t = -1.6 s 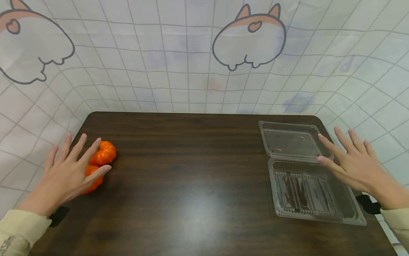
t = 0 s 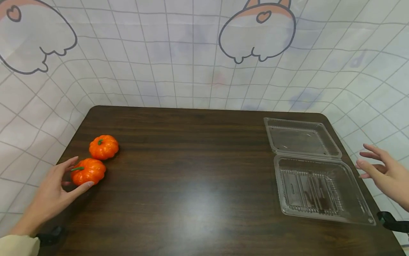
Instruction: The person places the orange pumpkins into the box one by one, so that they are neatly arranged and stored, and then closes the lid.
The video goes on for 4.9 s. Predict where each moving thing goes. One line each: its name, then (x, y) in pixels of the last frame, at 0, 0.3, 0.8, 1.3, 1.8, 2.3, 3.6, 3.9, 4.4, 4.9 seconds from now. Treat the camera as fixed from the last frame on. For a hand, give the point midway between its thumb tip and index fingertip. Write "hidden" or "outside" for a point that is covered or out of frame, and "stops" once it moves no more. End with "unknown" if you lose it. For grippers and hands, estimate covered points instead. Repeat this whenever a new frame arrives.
small orange pumpkin: (88, 172) (88, 172) (90, 171) (90, 170) (88, 169) (90, 168) (118, 145) (125, 146) (137, 144) (149, 144)
clear plastic clamshell box: (313, 171) (313, 171) (313, 171) (311, 172) (306, 171) (293, 168) (255, 162) (248, 164) (239, 163) (230, 161)
left hand: (90, 169) (90, 167) (91, 169) (91, 170) (89, 168) (91, 166) (120, 146) (125, 146) (137, 144) (148, 144)
right hand: (353, 152) (350, 160) (340, 168) (341, 173) (337, 173) (325, 170) (285, 161) (277, 161) (269, 160) (260, 158)

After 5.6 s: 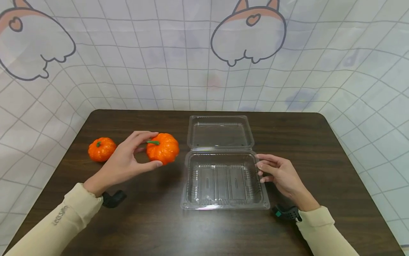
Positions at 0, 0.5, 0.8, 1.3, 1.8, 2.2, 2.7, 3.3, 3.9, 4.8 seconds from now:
small orange pumpkin: (162, 149) (181, 152) (191, 156) (208, 162) (218, 168) (224, 170) (229, 174) (232, 177) (234, 178) (236, 178)
left hand: (162, 148) (180, 152) (190, 155) (207, 161) (218, 166) (224, 167) (229, 170) (233, 173) (235, 174) (236, 170)

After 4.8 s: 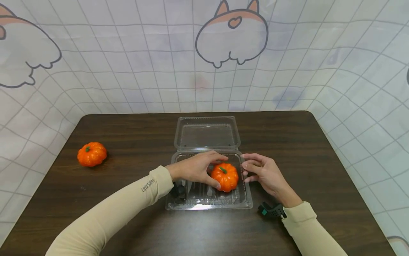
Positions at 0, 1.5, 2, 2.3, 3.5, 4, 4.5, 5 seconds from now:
left hand: (224, 170) (196, 152) (177, 148) (163, 143) (112, 131) (98, 134) (90, 141) (89, 148)

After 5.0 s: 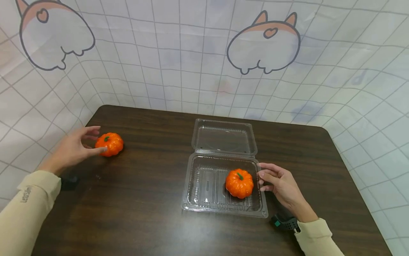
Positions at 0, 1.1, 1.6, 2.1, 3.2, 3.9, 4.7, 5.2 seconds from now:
small orange pumpkin: (109, 144) (109, 144) (110, 146) (108, 151) (125, 148) (142, 149) (159, 151) (165, 154)
left hand: (109, 138) (110, 144) (110, 146) (108, 150) (122, 148) (138, 147) (153, 150) (159, 153)

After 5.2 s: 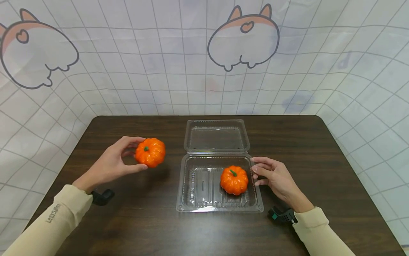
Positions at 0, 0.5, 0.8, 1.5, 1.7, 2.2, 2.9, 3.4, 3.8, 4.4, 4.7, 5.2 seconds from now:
small orange pumpkin: (150, 153) (159, 155) (165, 156) (183, 165) (189, 167) (200, 171) (207, 178) (207, 181) (209, 184) stops
left hand: (149, 154) (156, 155) (162, 156) (181, 164) (187, 165) (197, 169) (203, 175) (204, 177) (206, 181) (206, 182) (204, 178) (200, 166)

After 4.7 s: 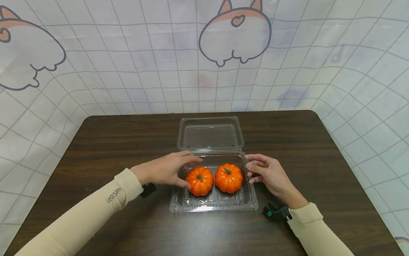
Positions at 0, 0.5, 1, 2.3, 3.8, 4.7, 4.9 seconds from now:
left hand: (197, 172) (192, 161) (185, 143) (181, 134) (182, 134) (180, 128) (179, 126)

